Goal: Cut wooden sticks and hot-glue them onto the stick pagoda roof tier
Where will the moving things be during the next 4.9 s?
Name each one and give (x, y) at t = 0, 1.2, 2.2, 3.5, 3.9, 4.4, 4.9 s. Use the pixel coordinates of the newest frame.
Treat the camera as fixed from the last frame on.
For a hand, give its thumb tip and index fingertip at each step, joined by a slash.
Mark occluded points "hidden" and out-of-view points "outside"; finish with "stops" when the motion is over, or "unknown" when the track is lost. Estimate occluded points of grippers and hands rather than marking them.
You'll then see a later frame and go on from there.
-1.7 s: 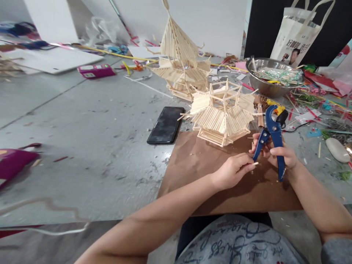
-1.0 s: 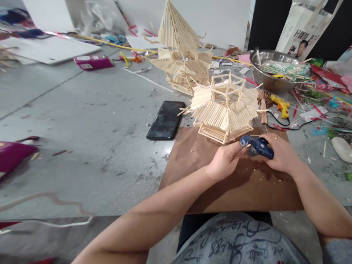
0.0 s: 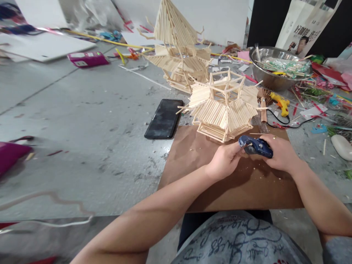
blue cutting pliers: (256, 146) (262, 140) (282, 132) stops
short wooden stick: (243, 148) (248, 147) (213, 72) stops
left hand: (244, 149)/(248, 153) (246, 150)/(246, 154) (220, 77)/(221, 77) (205, 72)/(211, 79) (206, 73)/(212, 78) (215, 78)/(214, 73) (220, 82)/(218, 69)
right hand: (263, 154)/(258, 142) (264, 149)/(264, 141) (278, 97)/(275, 95) (223, 81)/(227, 83) (222, 80)/(227, 81) stops

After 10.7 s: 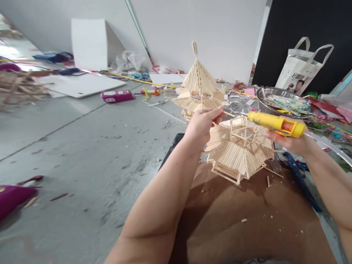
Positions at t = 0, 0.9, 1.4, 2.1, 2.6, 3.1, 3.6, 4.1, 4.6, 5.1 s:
yellow hot glue gun: (278, 124) (273, 127) (274, 127) (273, 128) (279, 125) (289, 120) (280, 120) (283, 121) (279, 124) (278, 125)
left hand: (223, 108)/(224, 117) (226, 109)/(227, 118) (226, 110)/(227, 118) (227, 110)/(227, 118) (226, 109)/(226, 118) (230, 111)/(229, 120) (231, 112)/(232, 116) (229, 110)/(228, 117) (229, 109)/(224, 121) (228, 108)/(224, 121)
right hand: (265, 136)/(271, 134) (260, 139)/(273, 140) (261, 138)/(269, 139) (260, 140)/(269, 139) (268, 135)/(267, 130) (283, 129)/(281, 132) (272, 130)/(275, 133) (275, 131)/(274, 133) (267, 137)/(267, 134) (267, 137)/(262, 130)

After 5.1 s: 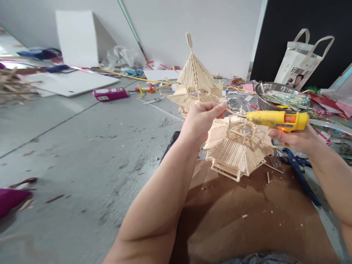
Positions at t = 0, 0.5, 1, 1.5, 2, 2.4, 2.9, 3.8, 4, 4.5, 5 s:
yellow hot glue gun: (278, 120) (277, 120) (278, 120) (277, 119) (278, 120) (279, 119) hidden (291, 130) (285, 131) stops
short wooden stick: (233, 112) (232, 112) (232, 112) (231, 111) (232, 111) (232, 112) (231, 112) (235, 114) (233, 113) (245, 113) (240, 111)
left hand: (226, 104)/(222, 118) (225, 104)/(222, 117) (226, 104)/(222, 117) (227, 104)/(222, 117) (226, 103)/(223, 117) (226, 104)/(222, 118) (226, 103)/(222, 116) (230, 110)/(229, 114) (229, 110)/(230, 110) (239, 114)/(242, 118) (243, 121)/(248, 125)
right hand: (266, 133)/(262, 126) (266, 133)/(264, 129) (265, 134)/(262, 129) (265, 133)/(264, 131) (265, 134)/(264, 131) (266, 131)/(265, 128) (271, 132)/(271, 130) (287, 124)/(287, 132) (286, 125)/(290, 130) (243, 113)/(250, 121) (237, 112)/(251, 116)

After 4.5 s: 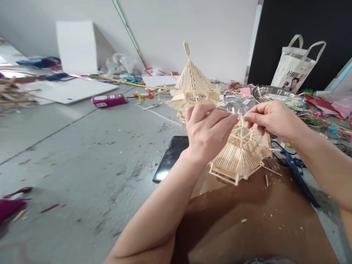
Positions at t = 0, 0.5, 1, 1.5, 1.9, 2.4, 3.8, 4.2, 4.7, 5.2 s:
short wooden stick: (241, 117) (236, 116) (230, 119) stops
left hand: (235, 119)/(238, 122) (239, 125)/(245, 129) (217, 124)/(227, 125) (219, 125)/(227, 128) stops
right hand: (239, 118)/(246, 125) (234, 116)/(247, 120) (235, 124)/(241, 124) (236, 125)/(241, 126) stops

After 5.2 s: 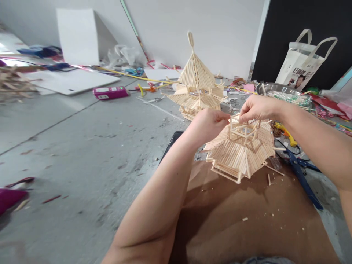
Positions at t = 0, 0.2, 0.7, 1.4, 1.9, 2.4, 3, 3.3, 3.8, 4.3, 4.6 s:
left hand: (225, 123)/(232, 125) (224, 122)/(232, 124) (224, 122)/(231, 123) (221, 118)/(228, 115) (235, 121)/(240, 119) (239, 125)/(241, 130) (238, 126)/(241, 130) (239, 126)/(242, 129) (241, 126)/(244, 126) stops
right hand: (241, 123)/(243, 124) (241, 123)/(243, 124) (240, 123)/(243, 123) (238, 120)/(243, 122) (256, 120)/(255, 122) (253, 126)/(243, 133) (248, 129)/(246, 134) (254, 124)/(250, 124) (250, 129)/(251, 127) (245, 130)/(246, 118) (247, 127)/(244, 121)

